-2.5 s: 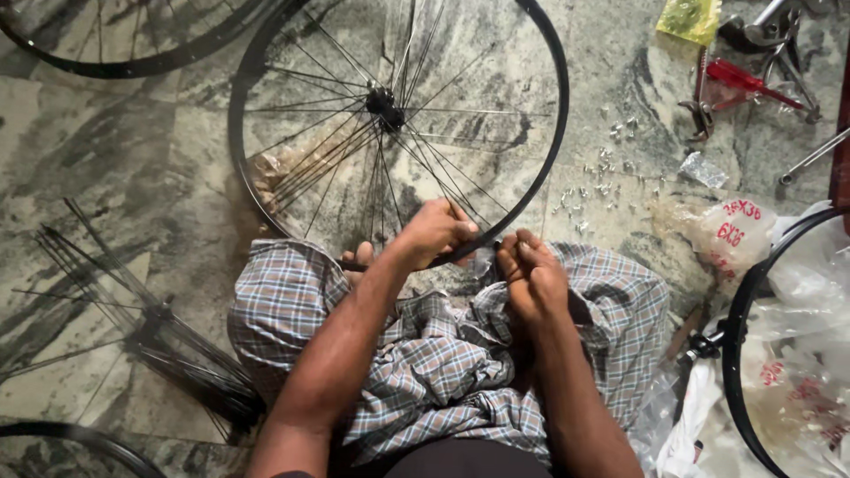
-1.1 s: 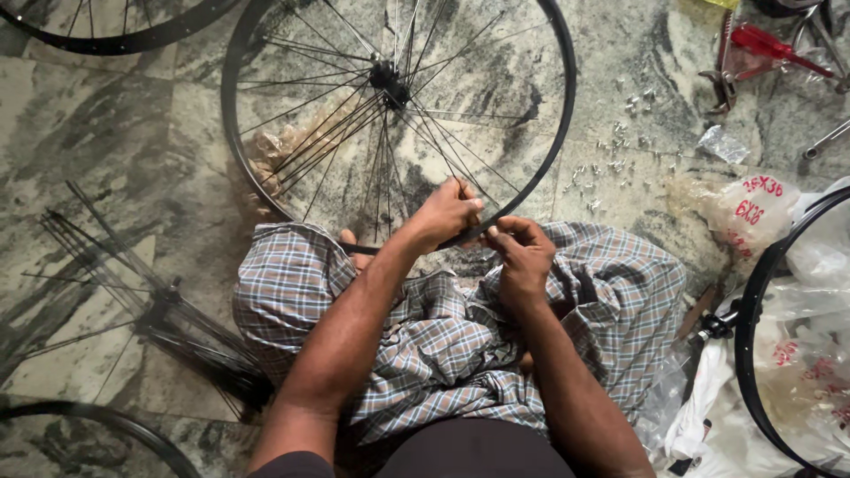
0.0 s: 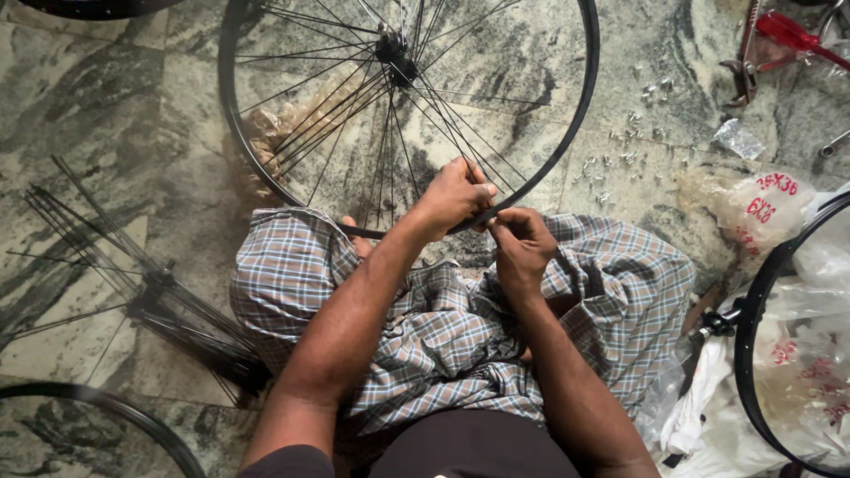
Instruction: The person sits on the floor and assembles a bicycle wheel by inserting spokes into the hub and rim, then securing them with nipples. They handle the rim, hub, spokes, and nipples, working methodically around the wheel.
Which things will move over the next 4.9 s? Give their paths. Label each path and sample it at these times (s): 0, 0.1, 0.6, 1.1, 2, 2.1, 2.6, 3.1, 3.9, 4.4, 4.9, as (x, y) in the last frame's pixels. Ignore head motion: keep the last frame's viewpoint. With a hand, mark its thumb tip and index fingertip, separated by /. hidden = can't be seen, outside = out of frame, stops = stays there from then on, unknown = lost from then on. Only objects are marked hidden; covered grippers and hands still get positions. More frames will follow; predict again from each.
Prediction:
black bicycle wheel with hub and partly laced spokes: (397, 61) (396, 60) (414, 105) (408, 116) (406, 95) (407, 96) (403, 79) (393, 71) (397, 64) (392, 66) (393, 69)
left hand: (494, 186)/(481, 185) (492, 186)/(480, 185) (492, 184)/(480, 183) (503, 176)/(489, 177) (496, 181)/(482, 184) (495, 181)/(481, 186) (490, 191)/(478, 189) (502, 196)/(491, 204) (500, 189)/(479, 205) (489, 205)/(479, 214) (466, 217)/(462, 220)
right hand: (494, 221)/(501, 218) (493, 222)/(499, 218) (499, 217)/(505, 216) (503, 199)/(507, 206) (492, 214)/(504, 215) (494, 214)/(507, 213) (498, 213)/(506, 212) (496, 215)/(503, 210) (501, 216)/(507, 216) (511, 215)/(513, 211) (552, 199)/(552, 190)

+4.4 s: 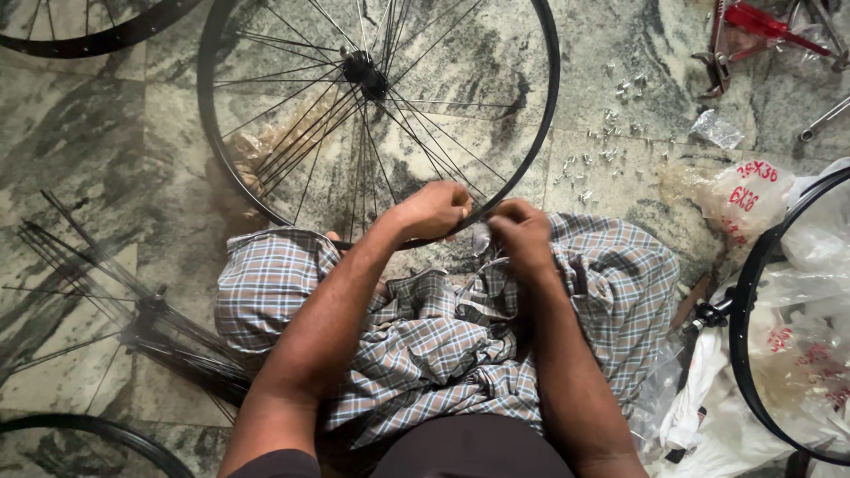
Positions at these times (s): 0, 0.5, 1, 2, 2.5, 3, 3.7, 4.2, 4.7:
left hand: (472, 209)/(463, 218) (451, 222)/(447, 225) (474, 182)/(466, 187) (475, 188)/(466, 193) (473, 188)/(463, 192) (476, 191)/(465, 196) (476, 188)/(469, 193) stops
right hand: (495, 217)/(497, 213) (535, 199)/(536, 190) (500, 199)/(497, 198) (489, 228)/(491, 221) (481, 220)/(483, 220) (480, 221)/(487, 220) (483, 222)/(488, 219) stops

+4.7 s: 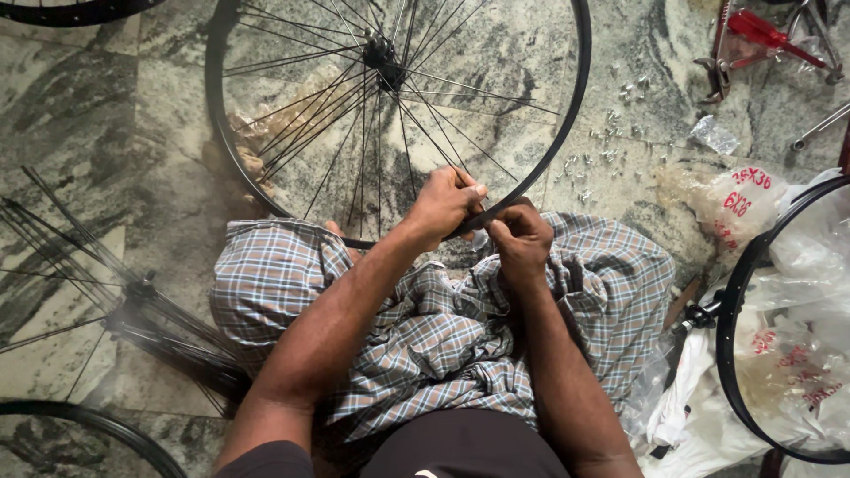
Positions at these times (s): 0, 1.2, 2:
left hand: (484, 185)/(475, 191) (498, 199)/(482, 214) (493, 201)/(483, 214)

